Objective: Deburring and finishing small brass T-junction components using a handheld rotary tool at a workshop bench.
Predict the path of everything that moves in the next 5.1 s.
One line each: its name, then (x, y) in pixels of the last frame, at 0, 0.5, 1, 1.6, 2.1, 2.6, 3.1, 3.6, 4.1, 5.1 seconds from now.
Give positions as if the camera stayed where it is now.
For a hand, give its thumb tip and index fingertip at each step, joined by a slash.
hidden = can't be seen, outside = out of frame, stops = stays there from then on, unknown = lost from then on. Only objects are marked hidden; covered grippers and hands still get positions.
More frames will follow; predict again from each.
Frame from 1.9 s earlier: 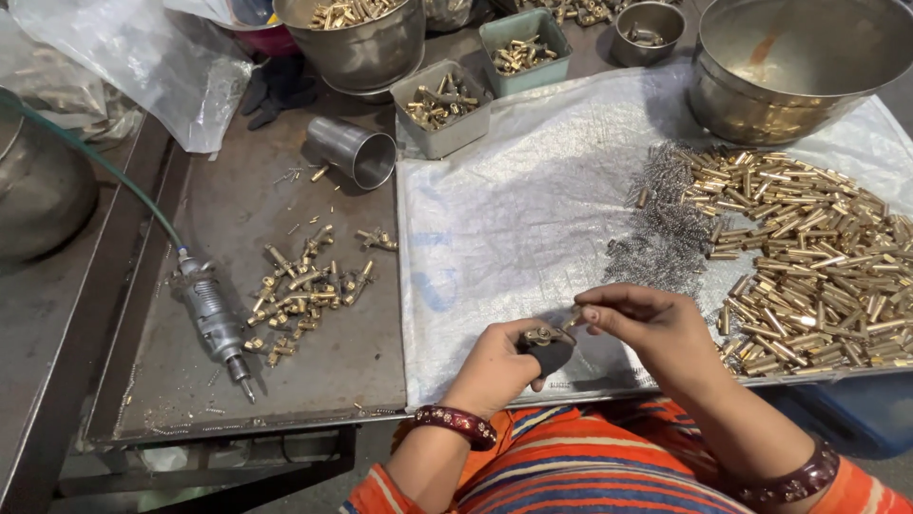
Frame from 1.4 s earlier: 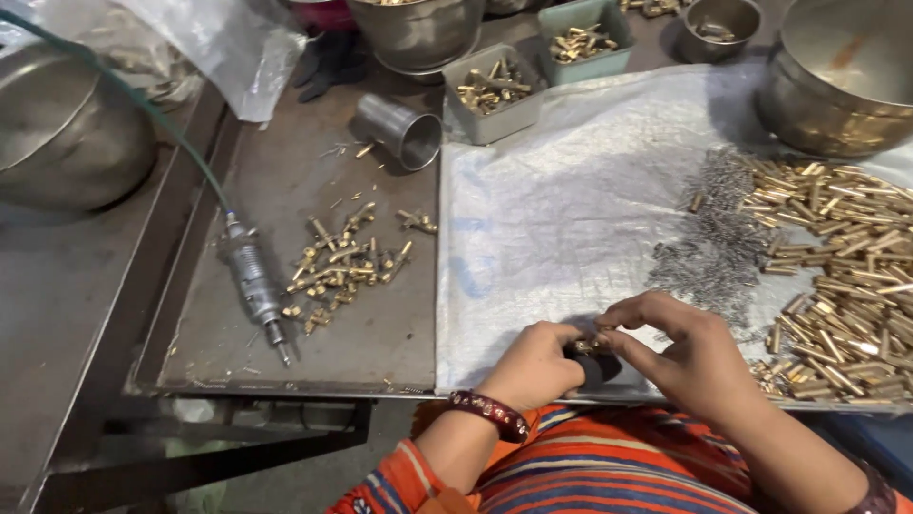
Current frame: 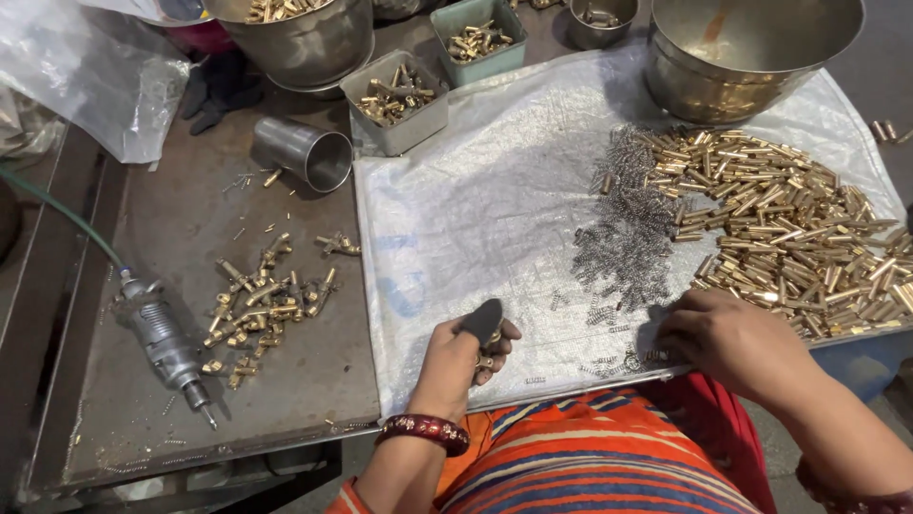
handheld rotary tool: (161, 340) (161, 340) (161, 340) (161, 340) (161, 340) (161, 340) (161, 340) (161, 340) (161, 340) (227, 290)
brass T-junction fitting: (488, 350) (474, 343) (477, 344) (489, 350) (495, 357) (487, 354) (490, 353) (498, 366) hidden hidden
left hand: (488, 316)/(506, 339) (458, 288)/(494, 336) (464, 295)/(495, 332) (489, 311)/(505, 343) (498, 312)/(513, 350) (480, 299)/(500, 335) (479, 313)/(504, 334) (499, 323)/(518, 343) (294, 326)/(254, 279) (225, 263)/(241, 254)
right hand: (670, 346)/(661, 329) (664, 340)/(653, 319) (682, 336)/(666, 311) (686, 330)/(682, 313) (674, 322)/(681, 308) (502, 349)/(499, 329) (505, 344)/(508, 328) (518, 356)/(520, 339) (539, 346)/(539, 336) (510, 346)/(500, 326)

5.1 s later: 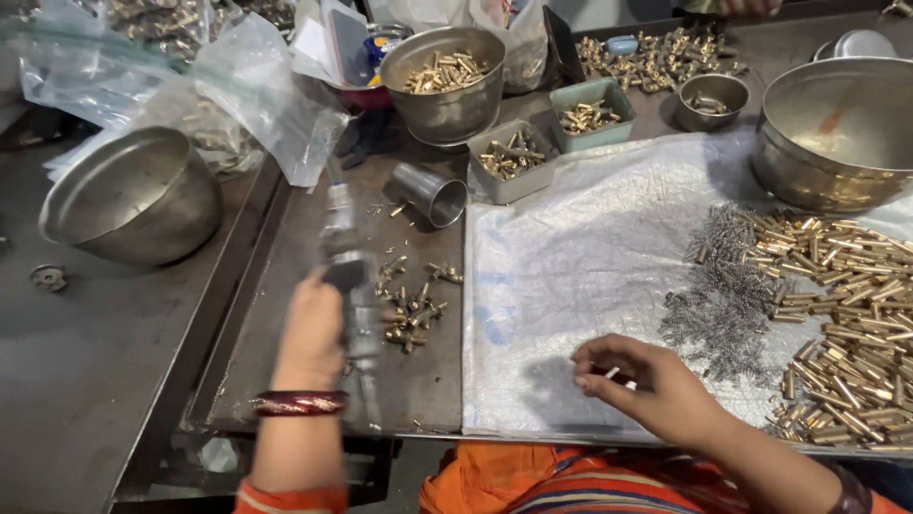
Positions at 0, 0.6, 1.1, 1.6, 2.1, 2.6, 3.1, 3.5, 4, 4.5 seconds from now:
handheld rotary tool: (351, 293) (644, 339) (546, 387) (575, 310) (613, 330) (593, 284) (590, 312) (576, 320) (603, 339) (593, 342)
brass T-junction fitting: hidden hidden hidden hidden hidden (449, 313) (431, 314) (427, 319) (445, 324) (438, 344)
left hand: (353, 271)/(363, 266) (570, 348)/(580, 296) (594, 390)/(613, 334) (338, 309)/(346, 267) (341, 296)/(353, 284) (467, 298)/(484, 314) (449, 287)/(483, 317) (446, 298)/(482, 312) (466, 307)/(496, 320) (464, 321)/(490, 331)
right hand: (587, 384)/(578, 363) (614, 383)/(582, 373) (669, 402)/(646, 334) (576, 357)/(567, 292) (645, 336)/(604, 317) (575, 347)/(572, 278) (572, 361)/(573, 306) (578, 370)/(567, 310) (619, 354)/(592, 331) (617, 341)/(580, 337)

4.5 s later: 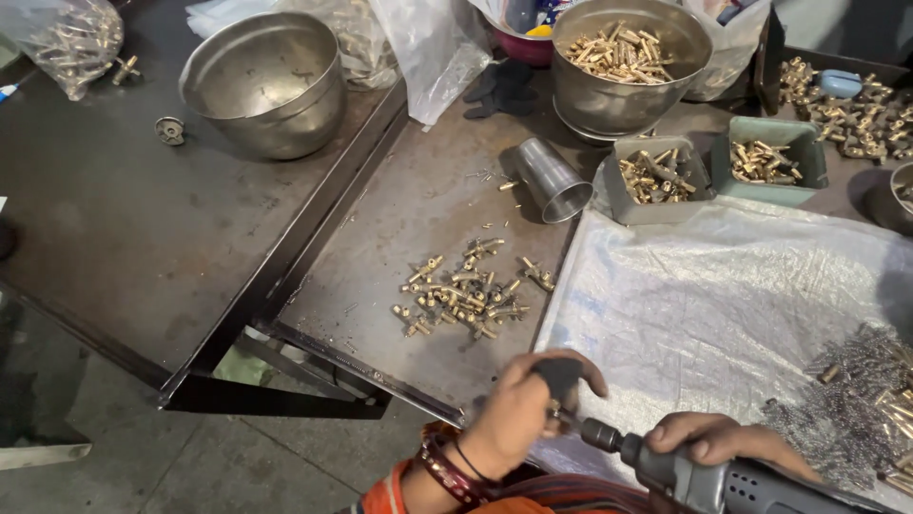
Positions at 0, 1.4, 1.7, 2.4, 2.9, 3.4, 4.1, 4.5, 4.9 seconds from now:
handheld rotary tool: (735, 483) outside (772, 491) (791, 492) (796, 490) (798, 489) (777, 489) (771, 479) (732, 504)
brass T-junction fitting: (556, 410) (168, 249) stops
brass T-junction fitting: (536, 273) (552, 278) (585, 386) (588, 381) (589, 387) (591, 390) (589, 417) (222, 252) (174, 272)
left hand: (570, 368)/(597, 394) (555, 289)/(553, 275) (594, 349)/(589, 369) (586, 340)/(604, 382) (582, 345)/(613, 382) (584, 350)/(614, 374) (595, 374)/(627, 393) (257, 264)/(229, 252) (411, 351)/(426, 325)
right hand: (748, 478)/(700, 447) outside/(671, 487) (698, 503)/(725, 440) (716, 497)/(739, 436) (734, 499)/(751, 432) (748, 504)/(753, 434) (725, 512)/(723, 441) (710, 484)/(718, 428) outside/(667, 453)

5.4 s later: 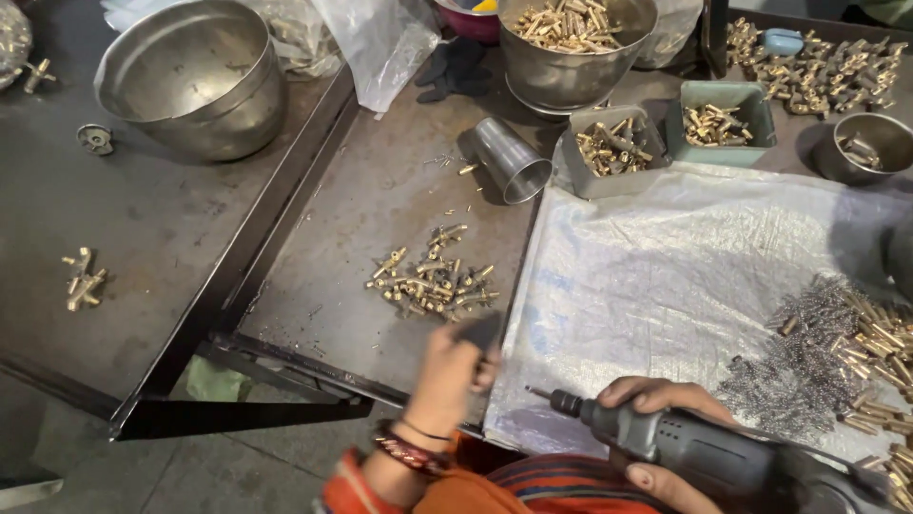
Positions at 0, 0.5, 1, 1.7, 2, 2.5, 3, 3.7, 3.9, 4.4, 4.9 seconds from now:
handheld rotary tool: (692, 450) (724, 451) (713, 478) (710, 473) (703, 478) (694, 479) (698, 483) (684, 476) (680, 487) (681, 495) (699, 488)
brass T-junction fitting: (482, 364) (543, 369) (551, 367) (549, 356) (546, 357) (548, 367) (553, 372) (154, 225) (35, 216) stops
brass T-junction fitting: hidden hidden hidden hidden hidden hidden hidden hidden hidden (370, 292) (408, 333)
left hand: (487, 334)/(497, 336) (546, 340)/(565, 370) (542, 325)/(562, 370) (547, 321)/(565, 358) (548, 326)/(570, 359) (554, 338)/(574, 362) (555, 344)/(579, 366) (329, 250)/(314, 225) (388, 261)/(387, 237) (350, 300)/(369, 278) (405, 318)/(423, 300)
right hand: (630, 472)/(638, 412) (666, 468)/(680, 405) (638, 485)/(656, 430) (641, 480)/(658, 428) (633, 484)/(655, 437) (627, 486)/(643, 438) (633, 490)/(645, 448) (625, 489)/(640, 435) (620, 500)/(633, 449) (611, 502)/(622, 450) (622, 496)/(631, 435)

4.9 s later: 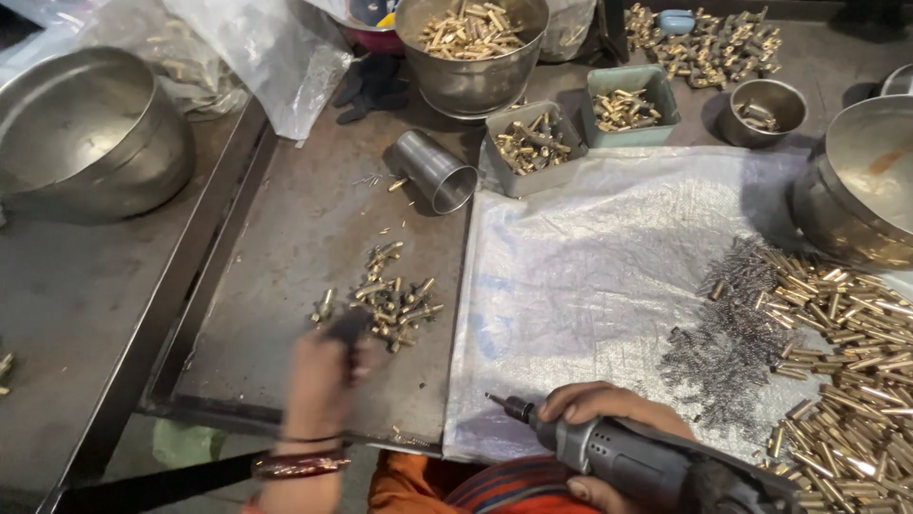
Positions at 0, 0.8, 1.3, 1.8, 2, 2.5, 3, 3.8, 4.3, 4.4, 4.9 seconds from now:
handheld rotary tool: (635, 460) (639, 428) (653, 409) (654, 419) (661, 419) (670, 415) (673, 374) (648, 391) (624, 418) (620, 432) (633, 424)
brass T-junction fitting: (354, 357) (467, 361) (462, 372) (466, 385) (463, 383) (457, 378) (466, 383) (414, 356) outside hidden hidden
brass T-junction fitting: (324, 307) (324, 307) (324, 307) (324, 307) (324, 307) (324, 307) (324, 307) (324, 307) (312, 308) (315, 304) (446, 377)
left hand: (348, 343)/(365, 320) (473, 319)/(501, 354) (461, 329)/(491, 334) (475, 346)/(502, 348) (467, 335)/(500, 347) (465, 325)/(502, 348) (469, 347)/(501, 346) (414, 357)/(435, 335) (312, 322)/(298, 296) (316, 318)/(310, 292) (445, 341)/(456, 359)
right hand: (567, 483)/(567, 421) (585, 456)/(593, 391) (611, 437)/(611, 372) (608, 453)/(606, 382) (613, 453)/(613, 384) (626, 444)/(621, 375) (649, 393)/(620, 338) (612, 426)/(596, 365) (569, 458)/(566, 397) (564, 469)/(558, 409) (584, 458)/(583, 392)

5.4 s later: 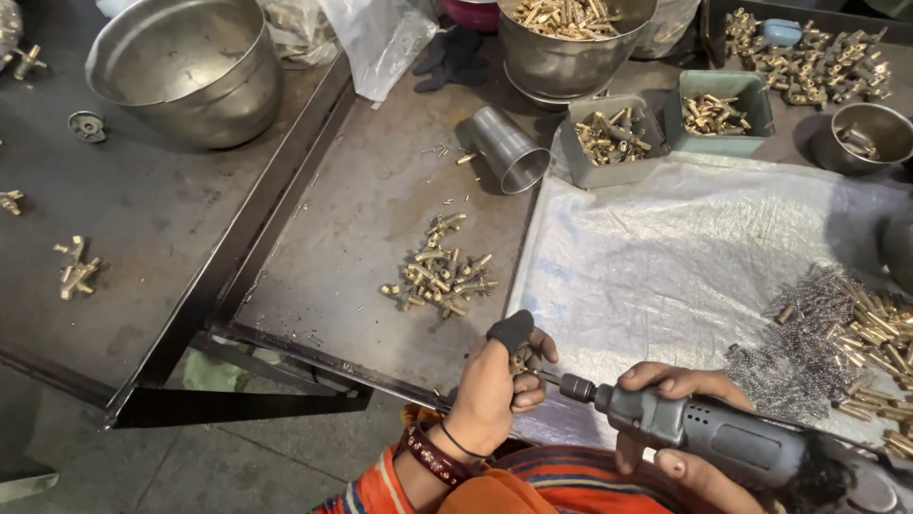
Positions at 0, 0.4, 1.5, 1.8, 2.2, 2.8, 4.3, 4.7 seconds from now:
handheld rotary tool: (720, 435) (711, 452) (689, 438) (684, 448) (703, 434) (724, 442) (687, 434) (691, 426)
brass T-junction fitting: (521, 363) (521, 371) (140, 192) (2, 203) stops
brass T-junction fitting: hidden hidden (429, 262) (435, 258) (477, 323) (532, 355) (19, 198) (19, 198)
brass T-junction fitting: (445, 226) (445, 226) (445, 226) (445, 226) (445, 226) (445, 226) (434, 200) (445, 215)
left hand: (522, 318)/(544, 357) (532, 332)/(558, 351) (373, 243)/(376, 207) (419, 261)/(431, 233) (483, 309)/(486, 309) (528, 318)/(548, 349) (452, 224)/(452, 213) (452, 232)/(450, 201)
right hand: (661, 455)/(666, 390) (647, 475)/(660, 407) (634, 461)/(639, 400) (623, 470)/(630, 409) (644, 458)/(655, 395) (658, 462)/(672, 393) (634, 453)/(643, 396) (640, 443)/(646, 389)

